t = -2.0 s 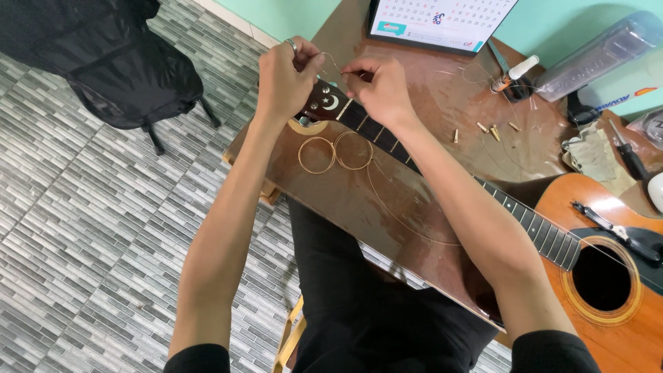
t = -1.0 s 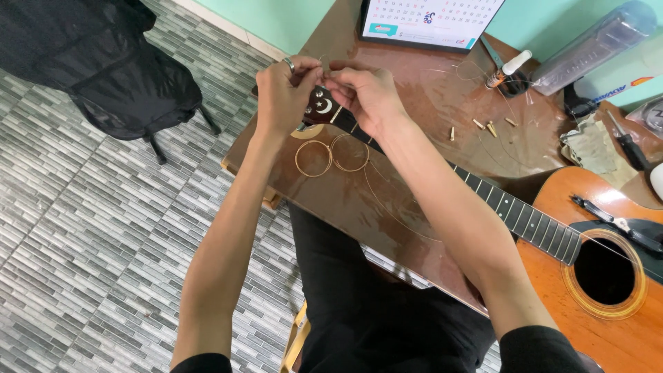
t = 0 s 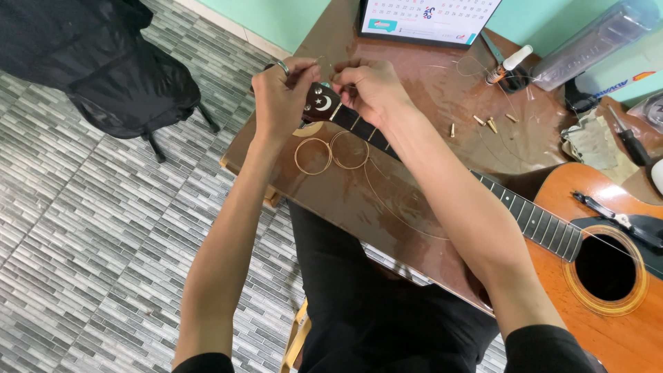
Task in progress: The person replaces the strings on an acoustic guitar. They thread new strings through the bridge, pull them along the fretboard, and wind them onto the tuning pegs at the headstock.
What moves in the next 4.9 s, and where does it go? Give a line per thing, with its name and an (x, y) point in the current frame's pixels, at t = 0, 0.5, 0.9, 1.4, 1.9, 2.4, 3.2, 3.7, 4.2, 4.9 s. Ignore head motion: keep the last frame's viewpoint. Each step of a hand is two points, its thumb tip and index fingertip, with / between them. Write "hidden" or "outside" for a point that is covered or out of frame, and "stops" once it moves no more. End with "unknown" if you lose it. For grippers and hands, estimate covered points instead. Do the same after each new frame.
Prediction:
thin steel guitar string: (327, 66) (327, 59) (321, 60) (318, 64) (324, 64) (317, 68) (321, 68) (320, 66) (315, 71) (307, 75)
left hand: (315, 68)/(320, 67) (315, 67)/(318, 71) (309, 62)/(311, 62) (308, 63)/(313, 65) (308, 67)/(311, 68) (310, 67)/(316, 70) (307, 66)/(307, 67) (311, 69)/(315, 68) (312, 82)/(314, 75) (310, 92)/(310, 95)
right hand: (333, 83)/(338, 71) (343, 61)/(335, 56) (341, 65)/(334, 64) (327, 80)/(324, 87) (339, 65)/(337, 67) (329, 75)/(321, 79) (332, 76)/(324, 70) (330, 63)/(331, 65) (323, 70)/(324, 72) (310, 76)/(311, 74)

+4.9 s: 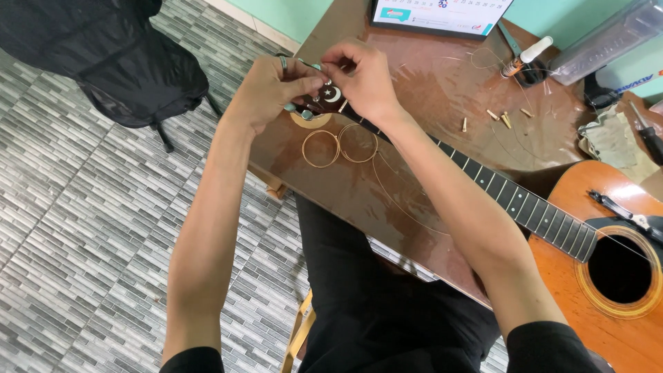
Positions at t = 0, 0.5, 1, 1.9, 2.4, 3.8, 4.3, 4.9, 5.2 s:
thin steel guitar string: (320, 65) (323, 65) (328, 61) (332, 72) (322, 62) (328, 61) stops
left hand: (323, 83)/(322, 86) (329, 76)/(327, 78) (332, 74)/(330, 78) (322, 73)/(312, 74) (310, 59)/(305, 61) (329, 67)/(320, 67) (327, 62)/(324, 43) (325, 52)/(321, 56) (325, 62)/(324, 60)
right hand: (323, 66)/(324, 64) (327, 67)/(327, 77) (337, 81)/(336, 82) (343, 73)/(348, 79) (329, 70)/(335, 73) (333, 64)/(328, 68) stops

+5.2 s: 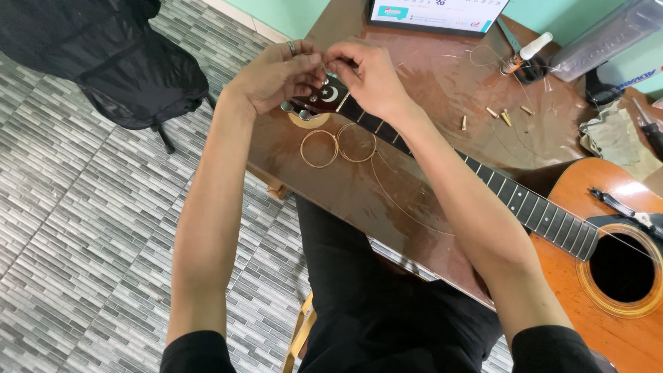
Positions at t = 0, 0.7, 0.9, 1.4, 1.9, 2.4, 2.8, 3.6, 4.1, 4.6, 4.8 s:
thin steel guitar string: (324, 60) (318, 67) (320, 64) (329, 56) (324, 65) (326, 56) (324, 52) (326, 59) (322, 73) (321, 70) (326, 77)
left hand: (322, 63)/(321, 61) (322, 79)/(320, 68) (325, 75)/(317, 58) (325, 56)/(319, 46) (324, 71)/(322, 53) (316, 54)/(319, 50) (317, 52)/(323, 55) (311, 58)/(301, 52) (309, 61)/(317, 65) (308, 41)/(318, 52) (308, 86)/(316, 75)
right hand: (332, 63)/(327, 67) (330, 70)/(324, 75) (331, 70)/(327, 74) (342, 47)/(338, 49) (328, 71)/(324, 78) (340, 65)/(329, 60) (325, 59)/(322, 55) (349, 61)/(343, 53) (326, 83)/(328, 73) (336, 71)/(335, 75) (339, 79)/(338, 75)

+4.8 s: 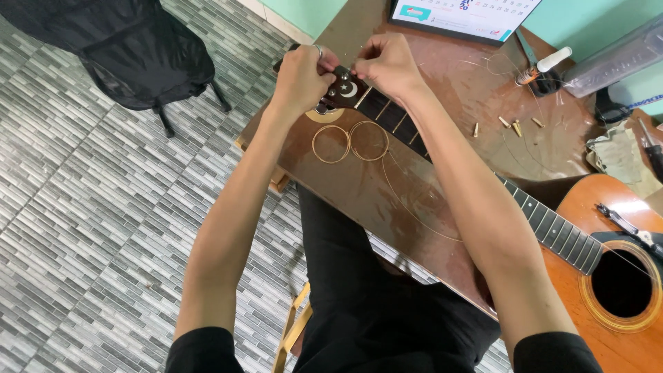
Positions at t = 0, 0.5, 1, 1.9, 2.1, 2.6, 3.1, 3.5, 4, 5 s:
thin steel guitar string: (347, 70) (347, 74) (352, 67) (357, 62) (359, 66) (358, 73) (346, 66) (355, 62) (347, 67) (392, 50)
left hand: (328, 79)/(337, 68) (338, 78)/(339, 73) (335, 74)/(335, 75) (345, 59)/(342, 65) (344, 62)/(342, 63) (343, 64)/(341, 65) (327, 48)/(330, 47) (345, 51)/(343, 63) (343, 62)/(322, 75) (399, 43)/(373, 49)
right hand: (359, 74)/(359, 70) (347, 81)/(351, 77) (362, 57)/(365, 63) (361, 61)/(371, 59) (367, 68)/(375, 60) (377, 77)/(363, 81) (356, 72)/(350, 65) (371, 65)/(365, 75) (356, 87)/(350, 85) (398, 51)/(393, 57)

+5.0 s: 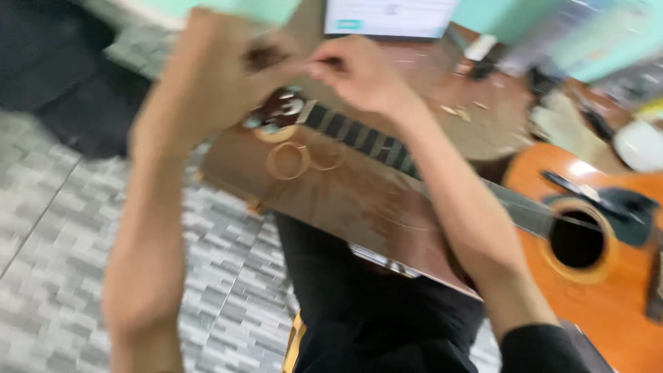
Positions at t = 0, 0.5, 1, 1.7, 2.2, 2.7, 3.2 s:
thin steel guitar string: (309, 66) (383, 195) (429, 275) (478, 282) (455, 278) (445, 244) (449, 253)
cream bridge pin: hidden outside outside outside (613, 175) (477, 131) (474, 133)
right hand: (318, 65)/(317, 71) (607, 113)/(605, 75) outside outside (614, 178)/(615, 179) (505, 120)/(502, 116) outside/(656, 261)

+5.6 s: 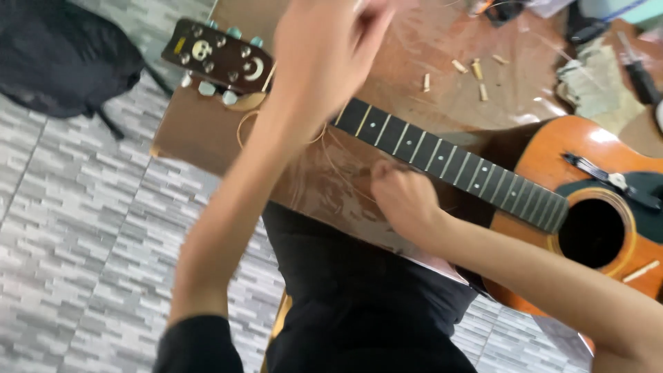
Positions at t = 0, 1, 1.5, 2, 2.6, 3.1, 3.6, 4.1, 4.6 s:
thin steel guitar string: (347, 150) (355, 254) (393, 254) (390, 265) outside (594, 260) (577, 206) (581, 205) (517, 191)
left hand: (381, 31)/(369, 58) (303, 118)/(308, 127) (309, 115)/(304, 118) (300, 205)/(310, 206) outside (393, 233)/(400, 220) (382, 143)/(385, 143) (385, 151)/(385, 153) (328, 125)/(329, 126)
right hand: (392, 182)/(391, 180) (417, 342)/(405, 317) (446, 351)/(449, 348) (477, 336)/(475, 343) outside outside outside outside outside

